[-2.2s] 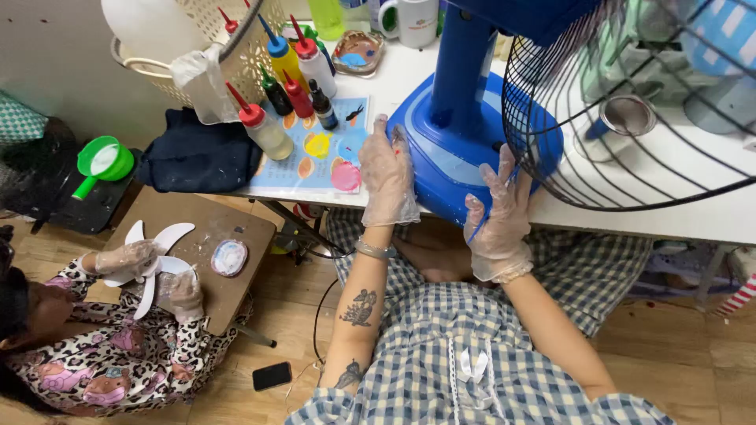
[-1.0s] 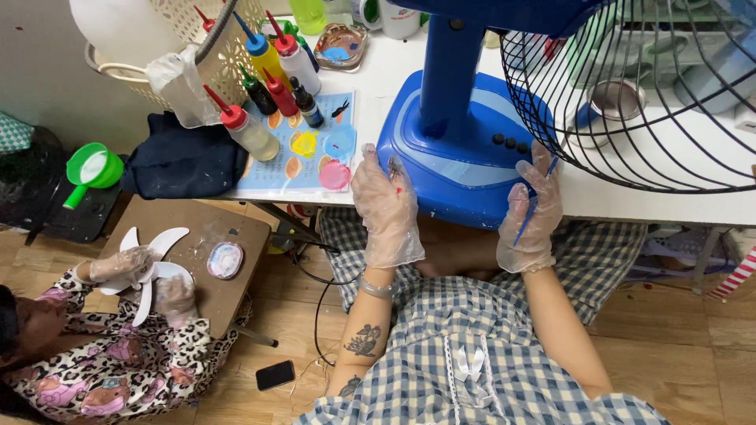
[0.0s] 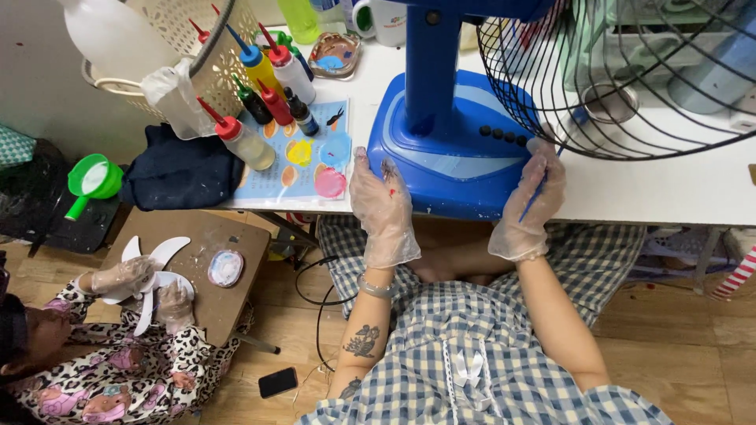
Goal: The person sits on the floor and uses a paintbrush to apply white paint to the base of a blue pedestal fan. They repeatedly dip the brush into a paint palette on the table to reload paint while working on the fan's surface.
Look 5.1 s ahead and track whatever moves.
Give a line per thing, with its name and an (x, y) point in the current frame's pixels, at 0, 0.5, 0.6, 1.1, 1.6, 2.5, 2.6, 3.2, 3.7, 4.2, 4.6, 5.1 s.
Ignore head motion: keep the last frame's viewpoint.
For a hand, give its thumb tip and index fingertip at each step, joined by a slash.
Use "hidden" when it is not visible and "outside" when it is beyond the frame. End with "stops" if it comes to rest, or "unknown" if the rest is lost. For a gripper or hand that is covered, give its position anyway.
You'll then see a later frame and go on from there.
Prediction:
thin blue paintbrush: (537, 189) (542, 162) (539, 177) (373, 149) (340, 117) (345, 119) (345, 119) (341, 124) (343, 124) (378, 174) (686, 140) (604, 172)
left hand: (387, 160)/(365, 150) (411, 163)/(369, 145) (412, 165)/(367, 146) (426, 190)/(382, 161) (421, 191)/(371, 162) (426, 192)/(368, 164) (423, 193)/(366, 162) (427, 193)/(370, 165) (429, 193)/(374, 163) (420, 195)/(387, 177) (435, 180)/(378, 158) (436, 178)/(378, 152)
right hand: (532, 165)/(541, 144) (540, 138)/(542, 113) (530, 158)/(537, 122) (352, 149)/(348, 136) (325, 117)/(336, 126) (331, 122)/(345, 131) (328, 119)/(343, 125) (327, 124)/(335, 130) (329, 125)/(337, 130) (345, 174)/(357, 172) (650, 118)/(637, 145) unknown

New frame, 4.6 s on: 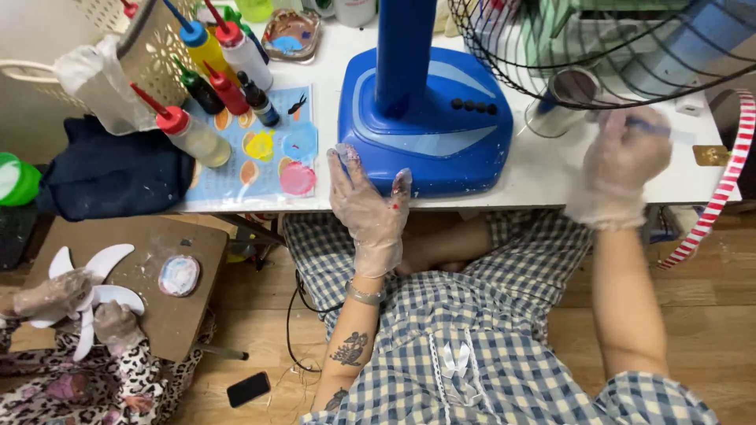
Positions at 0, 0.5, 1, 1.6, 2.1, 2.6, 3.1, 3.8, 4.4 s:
thin blue paintbrush: (644, 125) (573, 158) (506, 189) (305, 108) (306, 110) (312, 103) stops
left hand: (411, 172)/(348, 150) (413, 170)/(349, 144) (407, 171)/(343, 145) (405, 189)/(344, 159) (408, 189)/(346, 159) (406, 188)/(345, 153) stops

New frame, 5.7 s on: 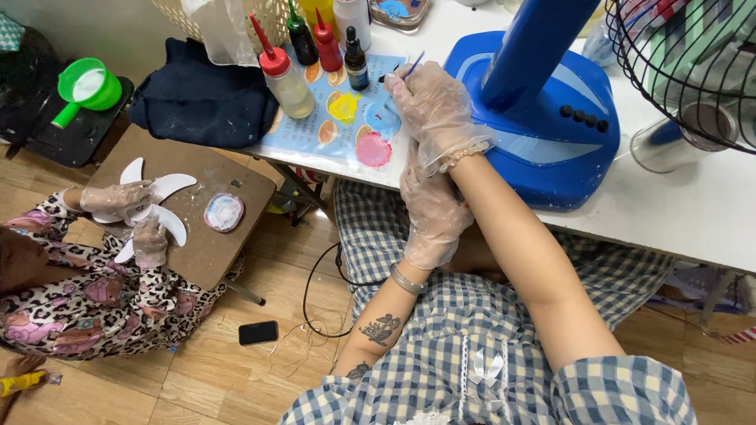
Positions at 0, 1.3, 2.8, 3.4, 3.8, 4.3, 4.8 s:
thin blue paintbrush: (404, 78) (408, 76) (411, 72) (416, 68) (417, 67) (407, 76) (410, 71)
right hand: (392, 75)/(404, 92) (399, 69)/(401, 80) (400, 66)/(411, 86) (405, 67)/(412, 85) (404, 67)/(412, 92) (398, 69)/(396, 82) (398, 70)/(407, 95)

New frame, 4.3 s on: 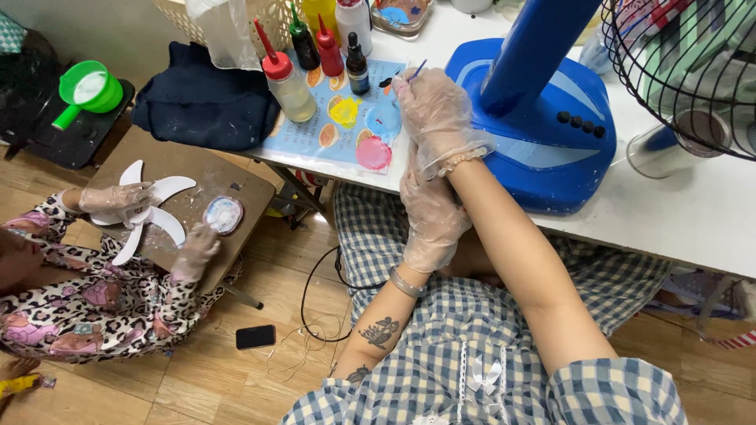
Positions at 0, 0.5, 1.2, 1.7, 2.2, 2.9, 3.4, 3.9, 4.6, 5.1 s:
right hand: (399, 76)/(397, 88) (399, 77)/(408, 101) (397, 82)/(406, 104) (392, 83)/(397, 94) (396, 86)/(399, 92) (402, 77)/(408, 88) (402, 81)/(407, 93) (399, 84)/(407, 96) (395, 83)/(400, 95) (394, 84)/(395, 94)

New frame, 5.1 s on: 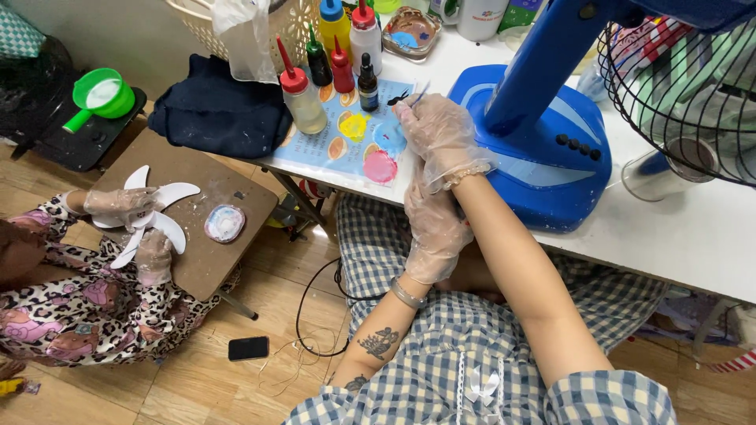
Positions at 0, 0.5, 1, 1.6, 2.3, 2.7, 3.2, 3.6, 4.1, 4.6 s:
thin blue paintbrush: (413, 104) (416, 101) (417, 99) (417, 100) (420, 97) (419, 97) (414, 101) (518, 180) (574, 197) (571, 184)
left hand: (483, 207)/(432, 155) (480, 202)/(434, 153) (479, 208)/(430, 154) (479, 195)/(422, 147) (472, 205)/(433, 156) (476, 210)/(430, 155) (480, 206)/(429, 145) (489, 211)/(443, 160) (499, 209)/(441, 155) (500, 207)/(443, 154)
right hand: (404, 103)/(405, 112) (406, 105)/(409, 113) (404, 103)/(413, 115) (403, 104)/(414, 117) (406, 97)/(412, 109) (406, 99)/(412, 112) (398, 98)/(394, 102) (488, 169)/(485, 164) (559, 173)/(542, 179) (549, 162)/(538, 176)

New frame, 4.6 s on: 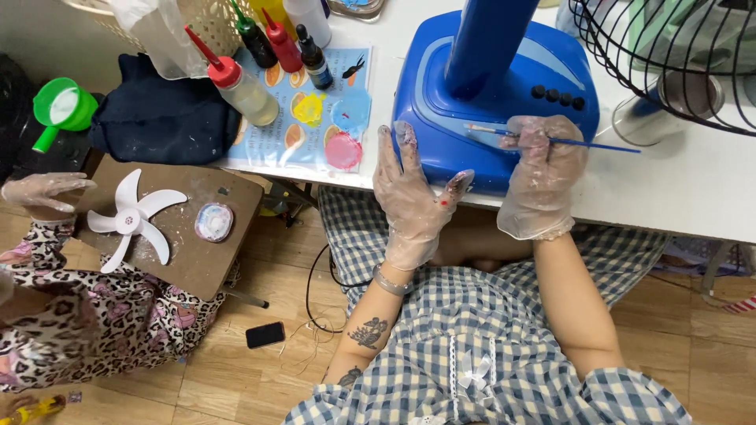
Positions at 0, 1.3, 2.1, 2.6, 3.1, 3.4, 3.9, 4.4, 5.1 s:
thin blue paintbrush: (553, 139) (544, 143) (557, 146) (557, 142) (539, 144) (537, 142) (544, 144) (555, 146) (566, 146)
right hand: (526, 117)/(517, 134) (526, 121)/(515, 138) (542, 127)/(528, 137) (546, 119)/(532, 114) (517, 125)/(509, 119) (513, 125)/(506, 120) (525, 127)/(513, 121) (543, 129)/(529, 128) (563, 130)/(549, 123)

